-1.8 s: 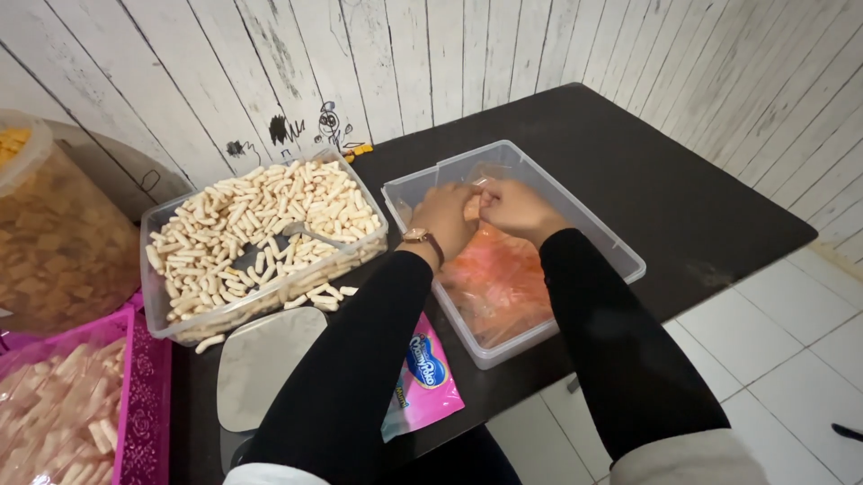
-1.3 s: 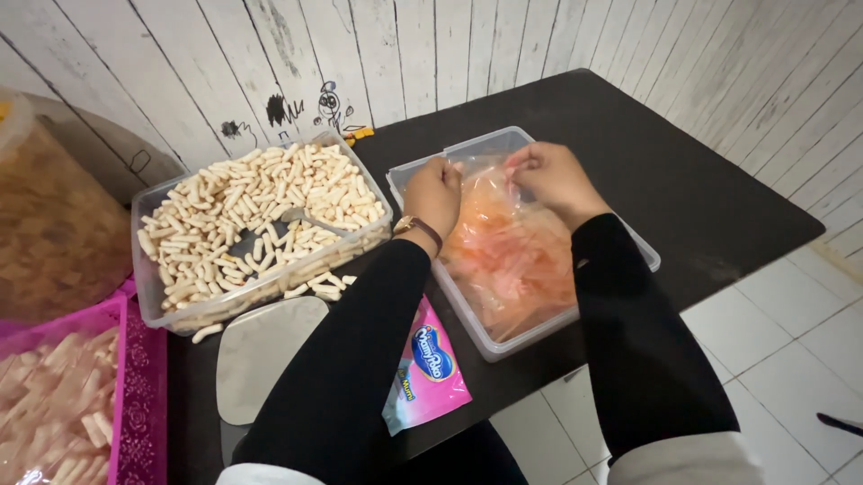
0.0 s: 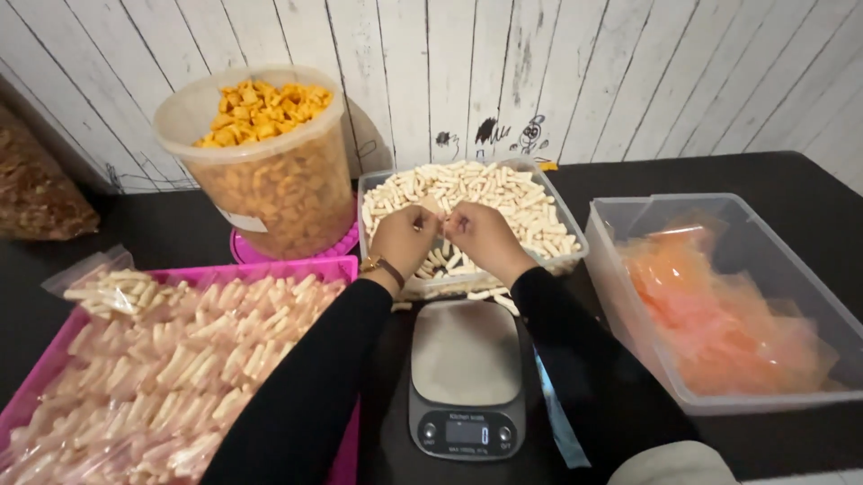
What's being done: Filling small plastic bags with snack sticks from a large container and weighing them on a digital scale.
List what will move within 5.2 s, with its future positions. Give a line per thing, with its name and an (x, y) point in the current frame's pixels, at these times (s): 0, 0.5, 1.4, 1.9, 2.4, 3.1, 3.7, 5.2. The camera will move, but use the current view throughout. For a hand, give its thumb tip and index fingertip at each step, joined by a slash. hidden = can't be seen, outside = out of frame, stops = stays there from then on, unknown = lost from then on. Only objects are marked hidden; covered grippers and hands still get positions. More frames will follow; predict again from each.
small clear plastic zip bag: (434, 212) (454, 224) (444, 213) (442, 218) (448, 231) (455, 230) (453, 225) (456, 239)
left hand: (436, 218)/(434, 223) (441, 230)/(436, 236) (447, 232)/(451, 228) (450, 235)/(450, 235) (445, 232)/(434, 239) (457, 249)/(450, 232) (418, 211)/(424, 213) (458, 265)/(460, 213)
right hand: (448, 233)/(450, 229) (476, 236)/(470, 232) (450, 244)/(453, 234) (455, 241)/(448, 237) (465, 234)/(446, 226) (460, 239)/(452, 227) (468, 236)/(468, 210) (460, 249)/(458, 221)

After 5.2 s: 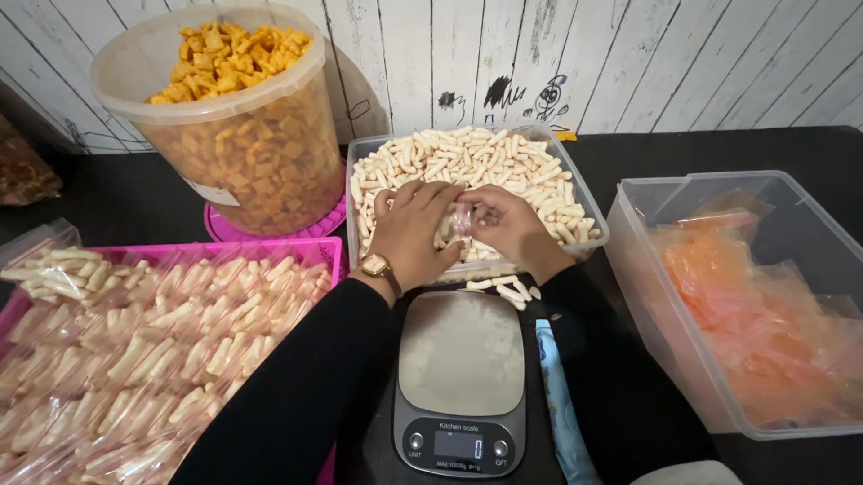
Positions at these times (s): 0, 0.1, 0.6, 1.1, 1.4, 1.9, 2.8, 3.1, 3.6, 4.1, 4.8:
small clear plastic zip bag: (457, 220) (455, 222) (444, 217) (432, 215) (432, 209) (427, 206) (414, 203) (430, 214) (423, 206) (398, 184) (394, 184)
metal spoon: hidden hidden (503, 205) (496, 214) (492, 203) (491, 205) (503, 197) (503, 184) (473, 172) (479, 195) (476, 221)
left hand: (457, 250)/(462, 190) (456, 251)/(459, 192) (447, 243)/(444, 194) (445, 235)/(431, 191) (443, 228)/(429, 187) (442, 224)/(424, 182) (435, 219)/(408, 184) (448, 238)/(423, 198) (445, 218)/(414, 190) (422, 187)/(383, 162) (418, 188)/(377, 162)
right hand: (461, 230)/(460, 198) (459, 233)/(457, 201) (507, 200)/(508, 191) (529, 230)/(528, 232) (514, 201)/(510, 194) (509, 186)/(498, 200) (551, 169)/(531, 183) (555, 159)/(537, 165) (507, 152)/(494, 152) (510, 171)/(500, 177) (501, 193)/(490, 206)

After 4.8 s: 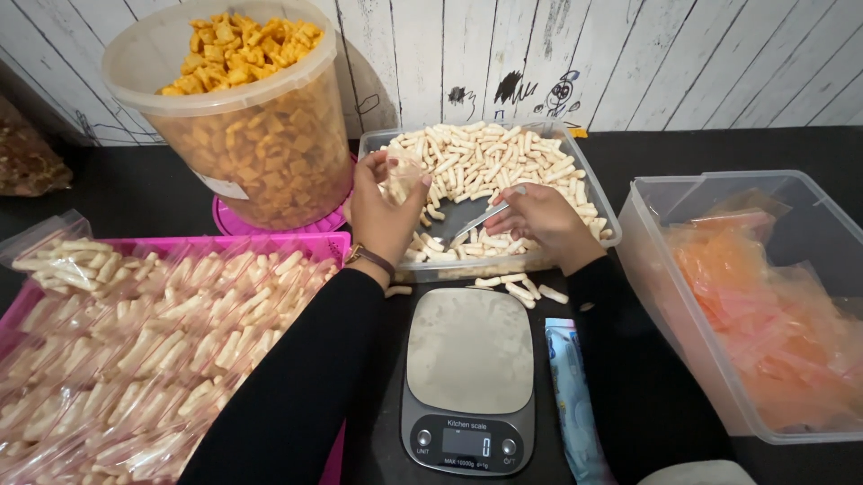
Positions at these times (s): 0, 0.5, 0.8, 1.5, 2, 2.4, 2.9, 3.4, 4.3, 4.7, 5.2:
small clear plastic zip bag: (402, 179) (413, 192) (438, 206) (434, 206) (407, 188) (407, 187) (398, 176) (401, 177) (428, 201) (428, 197) (442, 213)
metal spoon: (483, 217) (506, 182) (507, 169) (468, 190) (491, 179) (465, 227) (468, 215) (500, 186) (491, 164) (482, 158) (473, 195)
left hand: (426, 183)/(385, 156) (438, 202)/(399, 167) (461, 221)/(430, 188) (456, 219)/(433, 187) (427, 199)/(397, 175) (430, 200)/(396, 172) (418, 180)/(381, 154) (422, 184)/(383, 155) (453, 209)/(413, 185) (448, 209)/(410, 183) (454, 231)/(442, 189)
right hand: (508, 189)/(497, 202) (570, 157)/(557, 164) (571, 135)/(556, 145) (485, 176)/(478, 180) (540, 149)/(526, 159) (482, 196)/(474, 208) (496, 190)/(485, 200) (556, 167)/(544, 171) (541, 150)/(531, 154) (525, 150)/(510, 155) (491, 172)/(485, 182)

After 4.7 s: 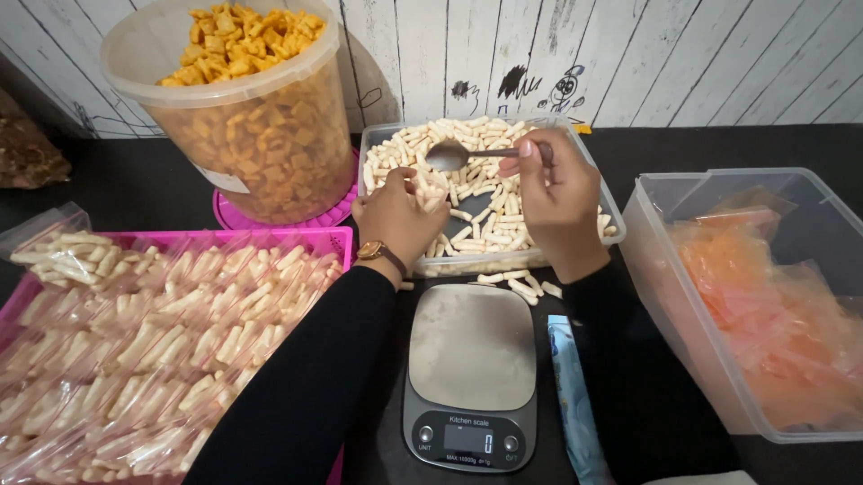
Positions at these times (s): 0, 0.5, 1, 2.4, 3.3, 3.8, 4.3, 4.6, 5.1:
small clear plastic zip bag: (430, 193) (444, 209) (434, 209) (428, 199) (411, 181) (397, 172) (429, 198) stops
metal spoon: (485, 154) (476, 191) (487, 176) (486, 155) (485, 221) (489, 208) (502, 163) (478, 169) (470, 173)
left hand: (450, 205)/(412, 178) (456, 227)/(444, 184) (451, 225)/(431, 187) (447, 209)/(416, 174) (440, 188)/(387, 146) (423, 170)/(371, 134) (456, 211)/(407, 154) (459, 220)/(405, 157) (454, 220)/(410, 160)
right hand: (530, 145)/(514, 150) (495, 167)/(488, 178) (526, 146)/(511, 160) (538, 139)/(520, 149) (507, 188)/(496, 202) (537, 175)/(522, 185) (574, 141)/(559, 149) (515, 151)/(509, 160) (498, 163)/(489, 163)

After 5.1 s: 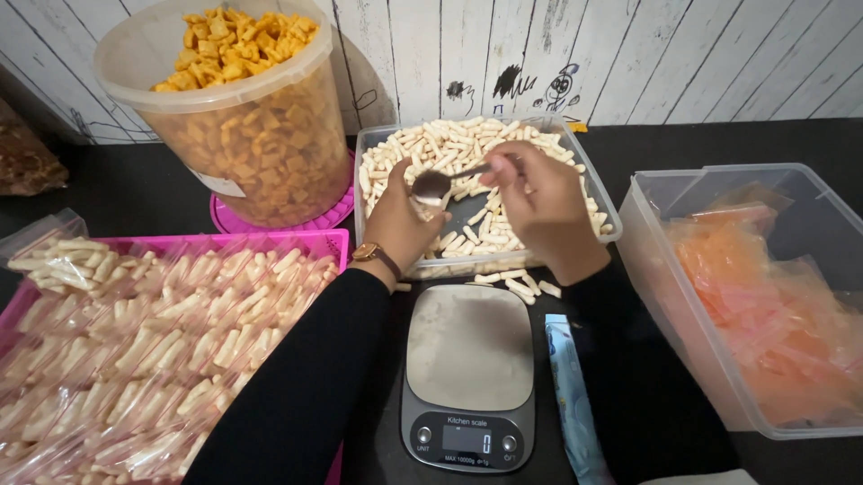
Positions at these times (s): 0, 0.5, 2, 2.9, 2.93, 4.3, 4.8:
small clear plastic zip bag: (427, 203) (428, 205) (428, 210) (429, 206) (431, 206) (462, 208) (464, 209)
metal spoon: (465, 174) (475, 165) (455, 184) (489, 156) (496, 155) (557, 213) (557, 213)
left hand: (451, 220)/(406, 161) (455, 234)/(413, 164) (448, 228)/(416, 162) (432, 228)/(419, 186) (432, 228)/(421, 189) (465, 226)/(452, 210) (471, 240)/(460, 215)
right hand: (493, 163)/(485, 163) (508, 153)/(497, 158) (481, 171)/(473, 181) (529, 141)/(516, 147) (536, 140)/(522, 146) (483, 183)/(482, 180) (499, 171)/(498, 174)

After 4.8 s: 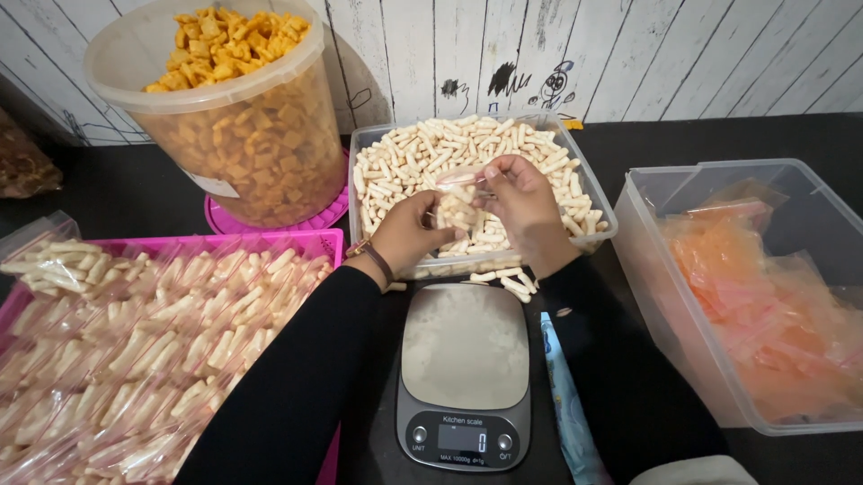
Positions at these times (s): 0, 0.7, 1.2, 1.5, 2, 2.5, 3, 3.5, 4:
left hand: (464, 237)/(454, 212) (463, 232)/(457, 198) (455, 211)/(446, 203) (456, 214)/(450, 205) (439, 204)/(442, 192) (442, 206)/(432, 183) (443, 203)/(437, 194) (450, 210)/(447, 200) (444, 203)/(443, 200)
right hand: (491, 168)/(491, 170) (471, 173)/(472, 170) (477, 174)/(477, 173) (470, 180)/(471, 178) (473, 177)/(473, 179) (458, 203)/(473, 176) (457, 201)/(470, 181) (462, 191)/(464, 186) (456, 205)/(454, 194)

